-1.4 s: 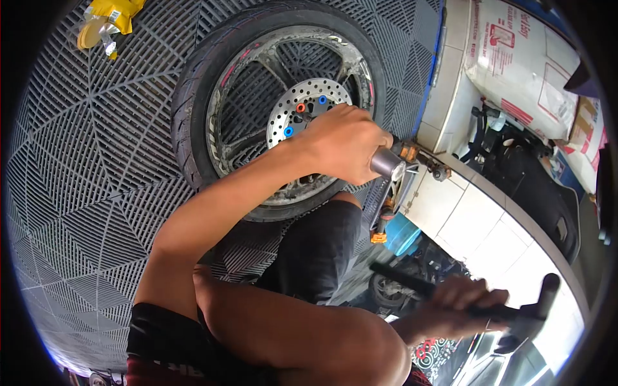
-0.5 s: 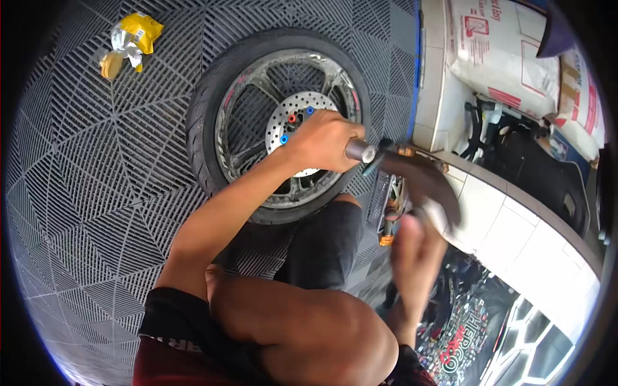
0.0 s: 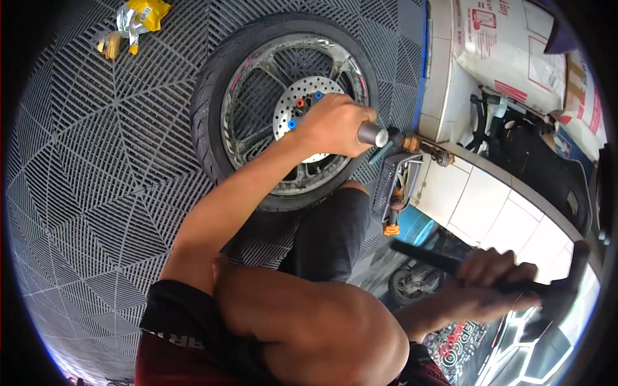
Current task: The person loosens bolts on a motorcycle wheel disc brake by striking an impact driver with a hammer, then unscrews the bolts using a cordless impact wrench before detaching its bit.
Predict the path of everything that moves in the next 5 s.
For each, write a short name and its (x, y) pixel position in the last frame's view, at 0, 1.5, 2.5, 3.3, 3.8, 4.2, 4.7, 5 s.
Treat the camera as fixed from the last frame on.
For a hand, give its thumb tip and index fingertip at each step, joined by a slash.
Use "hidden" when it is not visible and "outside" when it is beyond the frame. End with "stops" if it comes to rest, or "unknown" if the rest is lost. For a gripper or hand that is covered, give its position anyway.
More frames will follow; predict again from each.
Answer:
claw hammer with black handle: (517, 287) (491, 263) (370, 220) (369, 237) (359, 232) (470, 257) (477, 276) (475, 263)
steel manual impact driver: (371, 134) (371, 134) (340, 130) (353, 114) (361, 133) (385, 147) stops
left hand: (364, 137)/(360, 129) (366, 135)/(359, 127) (263, 137)/(275, 94) (385, 167)/(385, 156) (377, 151)/(361, 148) (366, 147)/(366, 137) (368, 146)/(365, 137) (371, 147)/(370, 137)
right hand: (472, 225)/(445, 222) (521, 268)/(490, 265) (394, 202)/(385, 212) (388, 221)/(377, 231) (385, 220)/(369, 228) (488, 246)/(452, 240) (484, 255)/(456, 246) (497, 247)/(463, 248)

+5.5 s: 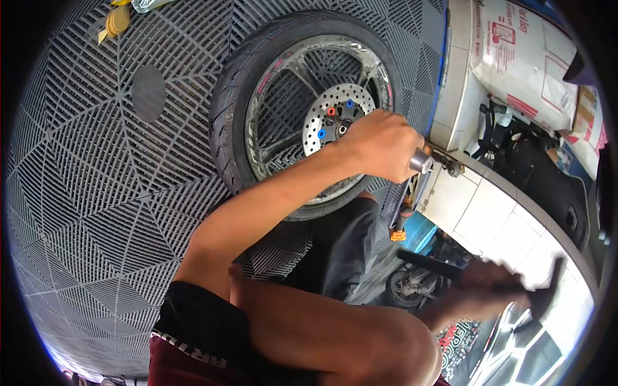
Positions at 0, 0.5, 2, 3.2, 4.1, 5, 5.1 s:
claw hammer with black handle: (497, 288) (460, 222) (413, 205) (405, 209) stops
steel manual impact driver: (418, 161) (419, 160) (362, 144) (410, 126) (403, 185) (333, 270) (339, 281)
left hand: (408, 164)/(403, 154) (403, 162)/(402, 152) (376, 139)/(360, 138) (388, 131)/(379, 134) (371, 175)/(372, 164) (312, 262)/(313, 252) (350, 248)/(350, 240)
right hand: (501, 266)/(488, 255) (470, 251)/(462, 250) (440, 208)/(446, 200) (458, 214)/(454, 170) (405, 233)/(421, 200) (394, 216)/(403, 211) (396, 215)/(403, 210)

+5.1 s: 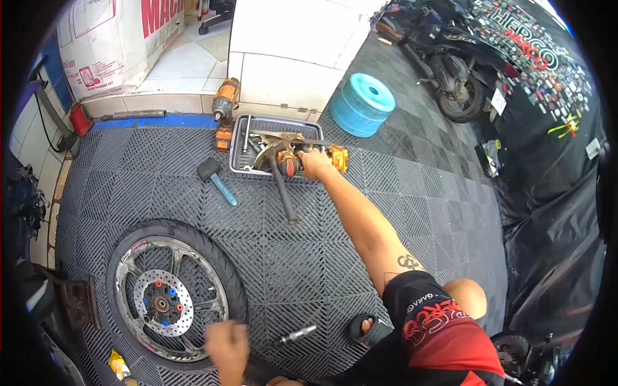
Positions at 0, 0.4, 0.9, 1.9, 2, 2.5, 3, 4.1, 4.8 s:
orange cordless impact wrench: (307, 161) (309, 164) (320, 187) (266, 240) (264, 242) (253, 261) (259, 257) (265, 260) (275, 258)
left hand: (242, 329)/(234, 327) (139, 302)/(148, 308) (142, 299)/(152, 315) (139, 297)/(150, 314) (138, 299)/(149, 315) (130, 301)/(144, 315) (129, 301)/(141, 314) (129, 294)/(139, 307) (133, 296)/(147, 310)
right hand: (305, 168)/(301, 155) (309, 173)/(306, 160) (321, 198)/(317, 196) (246, 261)/(247, 247) (244, 264)/(245, 249) (234, 283)/(230, 266) (240, 276)/(237, 263) (246, 281)/(241, 268) (259, 273)/(257, 256)

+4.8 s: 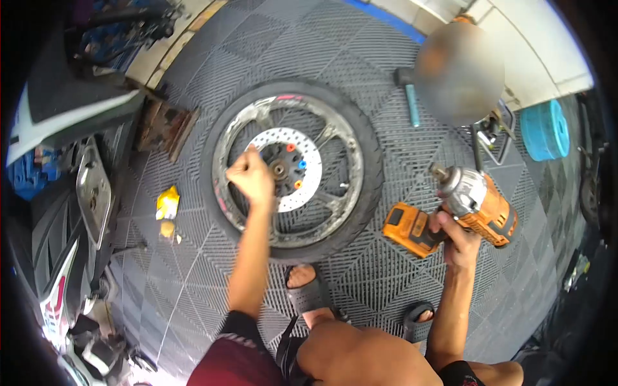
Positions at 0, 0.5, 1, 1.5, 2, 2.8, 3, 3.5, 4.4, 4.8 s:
orange cordless impact wrench: (464, 212) (457, 206) (462, 201) (579, 258) (528, 277) (504, 266) (493, 258) (335, 198) (300, 167) (265, 168)
dark screwdriver bit with socket adapter: hidden hidden hidden (590, 154) (550, 242) (507, 239) (488, 218) (293, 178) (273, 167) (252, 167)
left hand: (251, 147)/(258, 170) (263, 154)/(261, 175) (245, 82)/(247, 105) (592, 183)/(583, 132) (547, 254)/(552, 231) (521, 262)/(526, 234) (502, 240)/(506, 205) (287, 178)/(293, 180) (272, 185)/(281, 207) (242, 170)/(248, 151)
right hand: (440, 216)/(445, 197) (432, 212)/(434, 200) (436, 204)/(443, 188) (575, 270)/(578, 242) (513, 279)/(521, 263) (485, 278)/(482, 273) (467, 270)/(464, 259) (315, 203)/(322, 205) (309, 174)/(298, 149) (291, 183)/(285, 162)

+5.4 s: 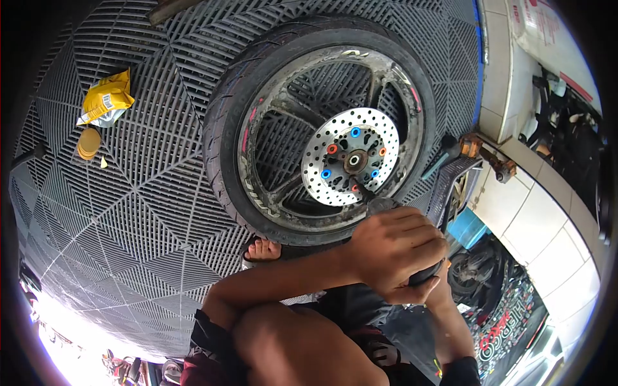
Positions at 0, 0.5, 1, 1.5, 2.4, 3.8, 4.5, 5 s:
orange cordless impact wrench: (401, 236) (401, 235) (415, 251) (424, 252) (394, 285) (405, 222) (392, 209) (394, 206)
dark screwdriver bit with socket adapter: (361, 189) (364, 191) (369, 203) (374, 233) (378, 251) (348, 168) (347, 162) (348, 160)
left hand: (433, 281)/(435, 250) (438, 283)/(442, 250) (433, 271)/(441, 250) (358, 207)/(366, 195) unknown
right hand: (393, 258)/(403, 243) (395, 265)/(404, 246) (400, 262)/(414, 237) (396, 261)/(405, 240) (381, 286)/(373, 281) (404, 224)/(412, 195) (398, 232)/(410, 215) (399, 235)/(406, 210)

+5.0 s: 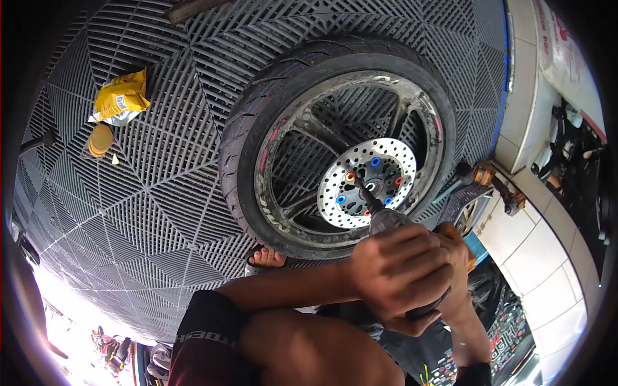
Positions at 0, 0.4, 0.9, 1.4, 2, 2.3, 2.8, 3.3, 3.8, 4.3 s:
orange cordless impact wrench: (404, 246) (406, 246) (419, 267) (432, 262) (396, 339) (368, 347) (354, 336) (342, 344) (338, 336) (340, 337)
dark screwdriver bit with socket adapter: (366, 195) (365, 196) (371, 214) (376, 290) (376, 358) (338, 363) (323, 348) (305, 350) (305, 347) (292, 352)
small brake disc bolt: (357, 180) (358, 183) (363, 191) hidden hidden hidden hidden hidden hidden (252, 313)
left hand: (436, 305)/(446, 266) (436, 300)/(447, 262) (437, 317)/(451, 282) (358, 216)/(368, 199) outside outside (300, 373)/(304, 364) (281, 360)/(281, 357) (288, 368)/(304, 355) (287, 382)/(279, 367)
right hand: (404, 270)/(414, 247) (410, 269)/(423, 247) (417, 277)/(435, 249) (405, 275)/(417, 253) (390, 347)/(373, 334) (353, 356)/(344, 344) (335, 347)/(328, 335) (322, 347)/(320, 348) (321, 345)/(317, 340) (319, 349)/(316, 339)

